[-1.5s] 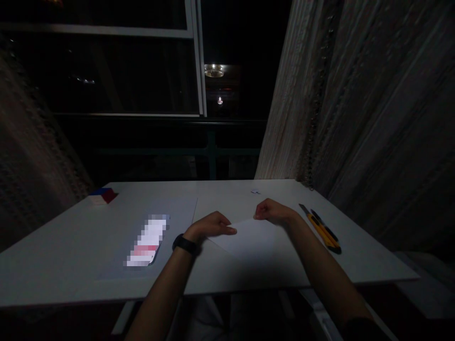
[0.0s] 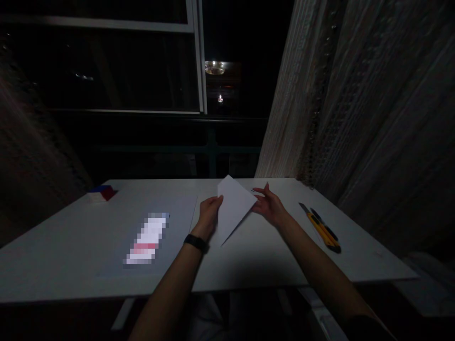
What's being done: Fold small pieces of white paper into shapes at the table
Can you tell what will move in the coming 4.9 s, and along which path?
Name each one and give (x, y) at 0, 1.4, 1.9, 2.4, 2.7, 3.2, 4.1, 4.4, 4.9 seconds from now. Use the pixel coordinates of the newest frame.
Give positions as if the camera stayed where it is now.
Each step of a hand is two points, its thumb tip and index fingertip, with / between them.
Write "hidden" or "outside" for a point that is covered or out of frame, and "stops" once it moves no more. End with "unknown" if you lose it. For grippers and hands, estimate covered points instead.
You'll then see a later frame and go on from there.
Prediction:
folded white paper: (232, 205) (247, 218) (245, 217) (247, 219) (248, 221) (249, 218) (232, 212) (239, 222) (245, 233)
left hand: (225, 198)/(224, 203) (235, 213)/(233, 214) (234, 213)/(233, 211) (234, 215)/(234, 213) (233, 214)/(233, 211) (229, 215)/(233, 211) (216, 198)/(210, 188) (244, 236)/(246, 223) (246, 247)/(246, 227)
right hand: (262, 186)/(254, 191) (251, 215)/(244, 203) (248, 213)/(243, 203) (252, 215)/(245, 207) (253, 214)/(245, 206) (255, 212)/(247, 206) (249, 221)/(243, 203) (248, 218)/(246, 209) (250, 227)/(253, 229)

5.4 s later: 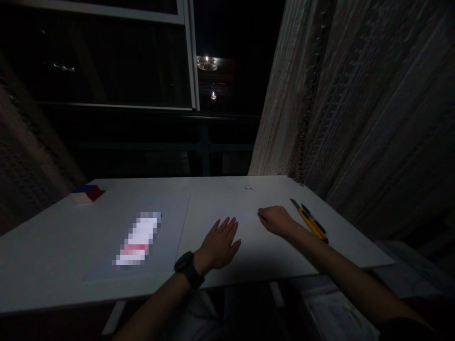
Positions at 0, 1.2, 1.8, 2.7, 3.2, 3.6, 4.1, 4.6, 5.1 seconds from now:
folded white paper: (244, 228) (247, 227) (241, 228) (242, 228) (245, 227) (247, 227) (246, 227) (245, 224) (228, 205)
left hand: (240, 243)/(239, 225) (245, 229)/(250, 220) (240, 226)/(247, 217) (241, 226)/(246, 217) (241, 226)/(247, 218) (241, 226)/(246, 218) (241, 226)/(245, 217) (240, 224)/(243, 218) (210, 192)/(209, 188)
right hand: (262, 216)/(263, 217) (253, 214)/(256, 215) (245, 229)/(245, 228) (231, 250)/(235, 250) (252, 215)/(256, 219) (259, 211)/(261, 213) (260, 208)/(261, 211) (245, 219)/(244, 213) (250, 201)/(255, 202)

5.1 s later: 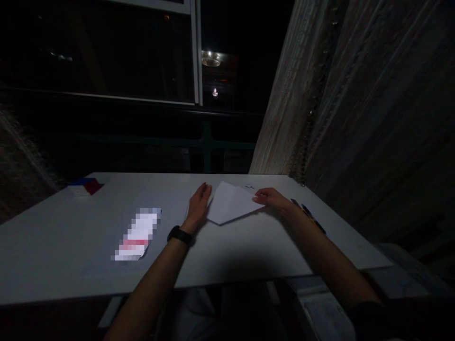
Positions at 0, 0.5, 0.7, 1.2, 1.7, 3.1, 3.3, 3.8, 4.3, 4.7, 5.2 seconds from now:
folded white paper: (230, 203) (232, 202) (235, 203) (237, 212) (238, 218) (239, 221) (240, 220) (242, 218) (234, 208) (222, 203) (229, 197)
left hand: (212, 189)/(211, 185) (221, 197)/(219, 202) (225, 204)/(222, 207) (227, 209)/(224, 210) (227, 216)/(229, 210) (224, 214)/(226, 208) (223, 214)/(226, 209) (221, 211)/(224, 208) (221, 197)/(227, 200) (221, 196)/(218, 199) (227, 199)/(227, 197)
right hand: (252, 200)/(257, 201) (241, 207)/(241, 203) (241, 203)/(240, 196) (243, 213)/(238, 204) (242, 215)/(237, 206) (243, 215)/(236, 207) (246, 215)/(239, 209) (247, 212)/(239, 205) (244, 208)/(238, 198) (235, 220)/(233, 192) (229, 190)/(230, 193)

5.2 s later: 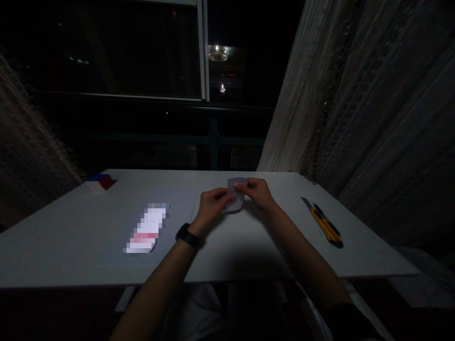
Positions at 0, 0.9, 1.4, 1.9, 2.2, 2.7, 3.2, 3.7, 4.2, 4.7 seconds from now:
folded white paper: (236, 194) (234, 198) (234, 198) (233, 197) (232, 197) (234, 200) (236, 200) (234, 213) (232, 214) (229, 214)
left hand: (234, 196)/(233, 194) (235, 199)/(233, 197) (229, 196)/(232, 195) (225, 196)/(231, 193) (223, 199)/(232, 192) (226, 200)/(236, 195) (236, 201)/(236, 198) (229, 191)/(232, 203) (233, 200)/(230, 204) (232, 200)/(230, 204)
right hand: (236, 187)/(237, 190) (237, 189)/(237, 189) (239, 196)/(235, 193) (240, 201)/(240, 196) (240, 202)/(241, 197) (242, 199)/(243, 197) (240, 189)/(240, 189) (239, 194)/(237, 195) (234, 200)/(228, 202) (232, 199)/(228, 202)

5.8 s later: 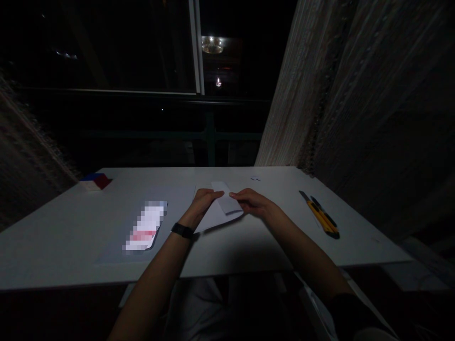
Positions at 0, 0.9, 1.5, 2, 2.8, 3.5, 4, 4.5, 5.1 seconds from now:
folded white paper: (222, 207) (219, 203) (218, 200) (218, 203) (216, 203) (230, 190) (236, 189) (236, 192) (236, 207)
right hand: (231, 196)/(231, 202) (230, 200)/(227, 204) (231, 199)/(229, 202) (230, 199)/(229, 204) (228, 199)/(233, 209) (234, 192)/(235, 193) (239, 190)/(237, 188) (240, 188)/(240, 188) (243, 176)/(245, 188)

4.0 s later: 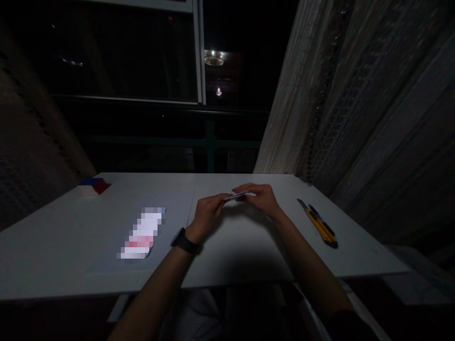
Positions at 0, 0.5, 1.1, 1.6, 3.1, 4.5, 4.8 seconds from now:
folded white paper: (235, 196) (235, 199) (235, 214) (227, 206) (218, 211) (217, 210) (214, 212)
left hand: (226, 203)/(233, 196) (227, 205)/(233, 200) (236, 203)/(233, 215) (228, 197)/(229, 205) (224, 200)/(227, 204) (221, 199)/(220, 204) (219, 200)/(218, 203)
right hand: (238, 197)/(236, 195) (239, 195)/(239, 195) (242, 184)/(244, 195) (236, 188)/(238, 200) (229, 200)/(228, 204) (227, 203)/(235, 212) (225, 206)/(232, 214)

